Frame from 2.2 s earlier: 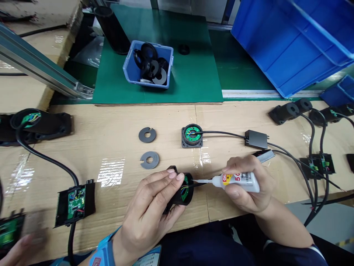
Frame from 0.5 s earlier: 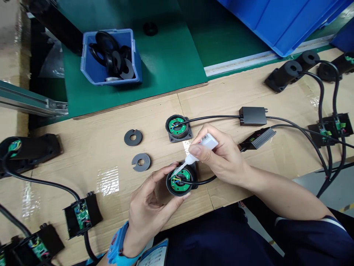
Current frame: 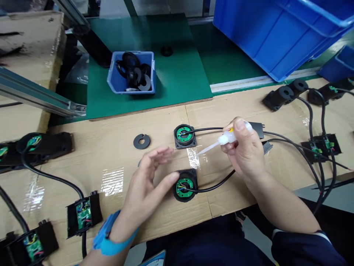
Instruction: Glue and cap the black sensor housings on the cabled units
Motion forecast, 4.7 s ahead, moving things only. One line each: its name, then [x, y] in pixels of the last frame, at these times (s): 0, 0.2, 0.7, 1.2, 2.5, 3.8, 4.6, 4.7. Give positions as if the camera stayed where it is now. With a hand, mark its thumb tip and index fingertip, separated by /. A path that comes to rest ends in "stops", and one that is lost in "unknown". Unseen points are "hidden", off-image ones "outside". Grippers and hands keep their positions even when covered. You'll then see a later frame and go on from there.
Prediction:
white glue bottle: [235, 134] [242, 131] [239, 142] [234, 147] [222, 144] [236, 111] [177, 77] [176, 80]
black cabled sensor housing: [185, 136] [185, 135] [178, 156] [179, 161] [187, 156] [185, 151] stops
left hand: [180, 173]/[171, 149] [192, 146]/[176, 126] [184, 159]/[179, 144] [183, 161]/[181, 144] [191, 166]/[185, 142] [179, 159]/[171, 135] [146, 170]/[142, 172] [149, 171]/[142, 173]
right hand: [236, 118]/[231, 136] [245, 115]/[237, 132] [233, 134]/[230, 138] [221, 142]/[222, 144] [211, 144]/[214, 143] [241, 104]/[233, 106] [173, 88]/[177, 67] [177, 92]/[181, 67]

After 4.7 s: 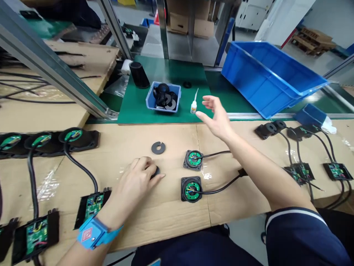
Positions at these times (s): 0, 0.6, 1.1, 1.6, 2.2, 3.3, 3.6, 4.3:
black slotted ring cap: [155, 171] [182, 191] [184, 189] [191, 192] [202, 183] [198, 185] [197, 186] [197, 180]
left hand: [163, 174]/[154, 176] [197, 205]/[181, 197] [194, 202]/[182, 196] [188, 210]/[185, 185] [200, 199]/[204, 183] [190, 189]/[201, 182] [191, 188]/[202, 183] [197, 182]/[199, 177]
right hand: [197, 117]/[203, 103] [211, 194]/[206, 186] [210, 192]/[206, 186] [213, 191]/[211, 189] [214, 191]/[211, 187] [198, 207]/[198, 203] [200, 206]/[198, 204] [196, 208]/[197, 205]

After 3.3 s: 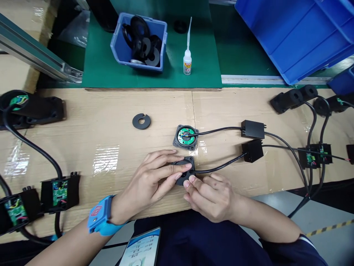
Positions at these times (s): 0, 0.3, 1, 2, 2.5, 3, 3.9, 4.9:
black slotted ring cap: [142, 121] [142, 121] [142, 121] [142, 121] [142, 121] [141, 121] [183, 145] [183, 146]
left hand: [179, 172]/[192, 165] [179, 172]/[194, 167] [188, 164]/[190, 159] [184, 155]/[189, 143] [185, 154]/[188, 144] [146, 124]/[133, 109] [189, 150]/[191, 130] [178, 141]/[189, 131]
right hand: [187, 194]/[187, 188] [188, 192]/[188, 188] [184, 193]/[187, 188] [186, 195]/[194, 190] [188, 194]/[196, 190] unknown

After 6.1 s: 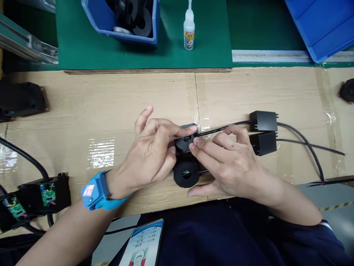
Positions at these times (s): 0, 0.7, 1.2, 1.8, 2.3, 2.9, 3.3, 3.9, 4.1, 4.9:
left hand: [172, 144]/[191, 128] [178, 179]/[193, 177] [184, 179]/[198, 174] [170, 167]/[175, 162] [181, 140]/[192, 124] [190, 146]/[196, 132] [188, 147]/[195, 131] [185, 146]/[194, 139] [186, 146]/[195, 140] [185, 147]/[186, 140]
right hand: [186, 189]/[193, 148] [190, 177]/[195, 155] [188, 183]/[193, 151] [182, 186]/[189, 148] [182, 196]/[190, 149] [199, 163]/[212, 140] [214, 135]/[210, 128] [207, 134]/[208, 127] [212, 132]/[213, 124] [215, 130]/[214, 125]

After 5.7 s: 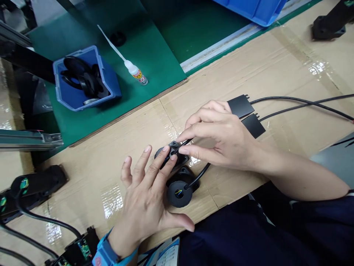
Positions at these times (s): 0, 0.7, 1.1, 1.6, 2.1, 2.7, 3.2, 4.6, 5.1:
black cabled sensor housing: [180, 189] [182, 185] [182, 182] [182, 181] [175, 186] [167, 138] [164, 128] stops
black cabled sensor housing: [170, 157] [167, 160] [163, 160] [162, 162] [166, 159] [161, 114] [156, 105] stops
black slotted ring cap: [179, 194] [179, 189] [180, 185] [181, 184] [177, 181] [165, 136] [162, 126] [162, 123] [162, 123]
black slotted ring cap: [166, 158] [163, 163] [159, 162] [158, 163] [165, 157] [158, 111] [152, 101] stops
pair of cabled sensor units: [25, 192] [25, 192] [25, 192] [25, 192] [25, 192] [25, 192] [25, 192] [9, 203] outside
left hand: [194, 223]/[177, 156] [185, 195]/[181, 176] [178, 193]/[183, 188] [181, 193]/[188, 187] [186, 191]/[186, 184] [170, 148]/[170, 135] [170, 146]/[167, 126] [2, 193]/outside outside/[21, 183]
right hand: [177, 149]/[180, 144] [177, 158]/[180, 143] [178, 159]/[181, 147] [181, 160]/[179, 150] [194, 166]/[181, 135] [197, 123]/[187, 100] [180, 168]/[183, 164] outside outside

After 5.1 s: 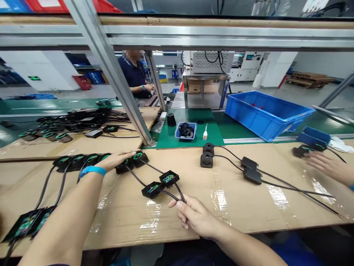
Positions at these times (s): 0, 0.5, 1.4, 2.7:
white glue bottle: [205, 135] [205, 135] [205, 135] [245, 175]
pair of cabled sensor units: [133, 161] [162, 176] [193, 186] [193, 186]
left hand: [138, 149]/[137, 154] [160, 164]/[163, 166] [185, 136]/[183, 135] [183, 170]/[180, 171]
right hand: [177, 200]/[169, 206] [244, 208]/[236, 215] [250, 168]/[248, 166] [241, 174]/[238, 172]

